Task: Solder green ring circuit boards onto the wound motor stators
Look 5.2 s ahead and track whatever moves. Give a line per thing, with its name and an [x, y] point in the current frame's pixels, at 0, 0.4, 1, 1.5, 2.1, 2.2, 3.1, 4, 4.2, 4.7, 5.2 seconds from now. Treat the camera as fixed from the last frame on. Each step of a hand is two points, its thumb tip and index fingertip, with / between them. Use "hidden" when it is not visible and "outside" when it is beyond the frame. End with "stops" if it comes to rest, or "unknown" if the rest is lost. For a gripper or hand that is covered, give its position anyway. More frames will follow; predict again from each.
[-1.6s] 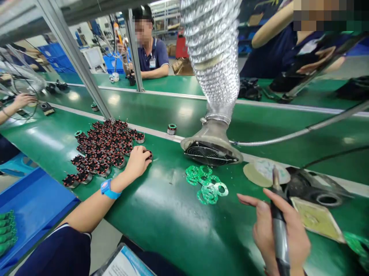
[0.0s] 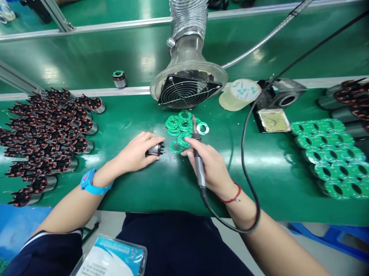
soldering iron: [198, 157] [224, 174] [218, 168] [214, 166] [221, 163] [224, 167] [222, 174] [219, 181] [223, 176] [213, 167] [204, 158]
wound motor stator: [155, 150] [165, 152] [164, 153] [163, 152] [163, 153] [163, 154] [165, 153] [167, 155] [167, 154] [164, 151] [163, 153]
left hand: [158, 156]/[165, 139] [167, 158]/[175, 146] [167, 158]/[173, 145] [166, 157]/[172, 144] [169, 163]/[172, 147] [169, 164]/[172, 148] [169, 162]/[173, 147] [168, 161]/[175, 149] [167, 159]/[175, 148] [169, 160]/[171, 144] [165, 159]/[173, 147]
right hand: [188, 154]/[182, 140] [206, 168]/[204, 161] [197, 163]/[194, 156] [194, 162]/[191, 154] [207, 160]/[204, 153] [207, 163]/[203, 157] [203, 169]/[199, 162] [201, 174]/[198, 166] [206, 169]/[205, 159] [198, 161]/[191, 149] [185, 152]/[193, 142]

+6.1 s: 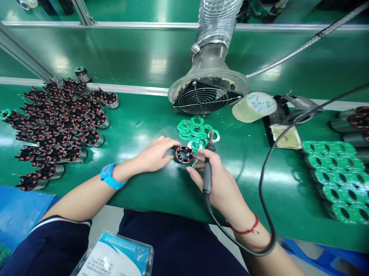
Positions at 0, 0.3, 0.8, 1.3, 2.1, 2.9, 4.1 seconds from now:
soldering iron: [208, 166] [215, 157] [190, 145] [195, 157] [205, 158] [191, 154] [220, 167]
wound motor stator: [184, 155] [184, 152] [177, 147] [175, 152] [184, 151] [176, 151] [176, 152]
green ring circuit board: [199, 159] [201, 156] [183, 144] [181, 149] [191, 147] [178, 149] [178, 149]
left hand: [170, 156]/[182, 148] [174, 153]/[173, 152] [173, 151]/[181, 142] [181, 158]/[185, 146] [186, 155]/[192, 140] [173, 147]/[171, 148] [167, 145]/[167, 147]
right hand: [188, 168]/[196, 151] [194, 160]/[201, 141] [180, 148]/[178, 133] [185, 157]/[183, 140] [189, 156]/[195, 143] [172, 157]/[176, 138] [203, 163]/[203, 152]

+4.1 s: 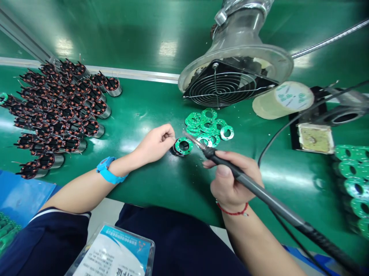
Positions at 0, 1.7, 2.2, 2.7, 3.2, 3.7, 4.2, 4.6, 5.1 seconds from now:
soldering iron: [234, 171] [234, 174] [233, 173] [195, 157] [204, 157] [200, 169] [233, 177] [237, 175] [207, 160]
left hand: [171, 140]/[171, 142] [171, 140]/[172, 141] [171, 140]/[172, 141] [174, 139]/[172, 140] [177, 145]/[177, 147] [178, 143]/[176, 145] [174, 141]/[173, 143] [175, 140]/[174, 144] [173, 139]/[171, 140]
right hand: [213, 164]/[214, 151] [215, 166]/[203, 156] [212, 165]/[211, 150] [184, 154]/[178, 135] [181, 158]/[191, 135] [188, 157]/[183, 146] [214, 169]/[203, 158] [215, 166]/[221, 149] [192, 156]/[198, 134]

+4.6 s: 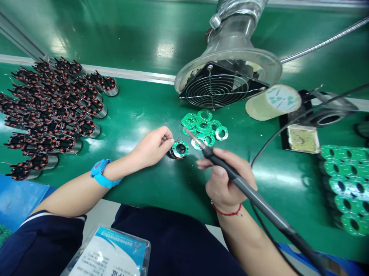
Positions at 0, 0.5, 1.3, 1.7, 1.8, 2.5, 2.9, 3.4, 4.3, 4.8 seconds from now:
soldering iron: [231, 173] [203, 159] [220, 178] [253, 171] [296, 165] [218, 150] [194, 153] [198, 157] [197, 156] [207, 157]
wound motor stator: [178, 151] [171, 152] [170, 152] [169, 152] [171, 151] [168, 156] [167, 154] [172, 151] [195, 160] [205, 156]
green ring circuit board: [180, 149] [174, 150] [173, 150] [173, 149] [174, 150] [172, 151] [171, 151] [177, 149] [192, 150] [196, 149]
left hand: [172, 141]/[170, 144] [169, 139]/[168, 140] [169, 139]/[166, 141] [167, 139]/[165, 141] [167, 139]/[166, 142] [167, 138]/[165, 141] [172, 160]/[176, 144] [175, 158]/[178, 136] [174, 157]/[177, 140] [176, 152]/[178, 128]
right hand: [210, 165]/[215, 149] [188, 156]/[194, 134] [202, 172]/[195, 160] [233, 161]/[239, 145] [266, 149]/[275, 134] [194, 152]/[208, 130] [177, 155]/[184, 137] [179, 155]/[187, 141] [181, 152]/[191, 138] [187, 154]/[198, 137]

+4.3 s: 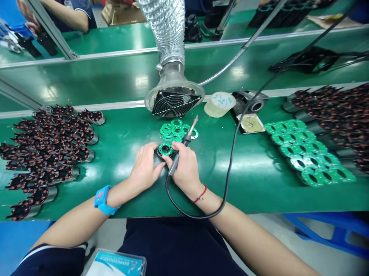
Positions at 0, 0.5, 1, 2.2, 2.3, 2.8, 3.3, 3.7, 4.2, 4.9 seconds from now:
soldering iron: [178, 156] [183, 153] [229, 128] [245, 146] [222, 156] [165, 162] [178, 161] [186, 147] [190, 165] [205, 168]
wound motor stator: [163, 153] [166, 148] [131, 114] [121, 88] stops
wound motor stator: [97, 118] [97, 118] [97, 118] [97, 118] [97, 118] [150, 156] [156, 162] [143, 156] [151, 156] [154, 155]
green ring circuit board: [165, 149] [166, 147] [130, 113] [123, 87] stops
green ring circuit board: hidden hidden [178, 144] [178, 144] [178, 144] [178, 144] [178, 144] [178, 144] [166, 151] [166, 151]
left hand: [162, 162]/[160, 147] [162, 157]/[159, 138] [138, 122]/[131, 112] [135, 158]/[139, 147] [138, 162]/[142, 148] [141, 154]/[157, 144] [159, 170]/[161, 155] [145, 161]/[146, 149] [153, 162]/[156, 148] [157, 161]/[159, 148]
right hand: [165, 155]/[170, 143] [168, 155]/[173, 140] [214, 120]/[215, 111] [224, 140]/[224, 125] [203, 151]/[201, 139] [153, 168]/[155, 152] [172, 166]/[169, 154] [180, 152]/[179, 139] [178, 161]/[172, 150] [188, 164]/[187, 161]

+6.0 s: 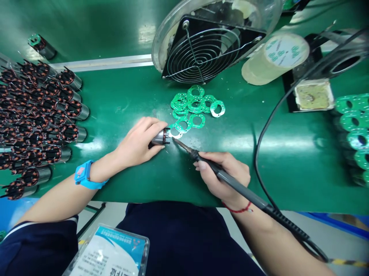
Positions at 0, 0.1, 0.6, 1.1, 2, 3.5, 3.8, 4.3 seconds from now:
soldering iron: [220, 173] [220, 173] [220, 174] [220, 175] [220, 172] [225, 176] [225, 164] [202, 153]
left hand: [162, 143]/[169, 128] [162, 143]/[169, 129] [162, 143]/[169, 130] [163, 144]/[169, 129] [162, 145]/[166, 130] [162, 145]/[167, 129] [162, 145]/[166, 129] [166, 150]/[164, 131]
right hand: [198, 162]/[198, 157] [198, 162]/[197, 158] [198, 162]/[199, 158] [198, 163]/[198, 158] [197, 163]/[194, 155] [203, 165]/[201, 157] [202, 158]/[209, 138] [180, 143]/[185, 126]

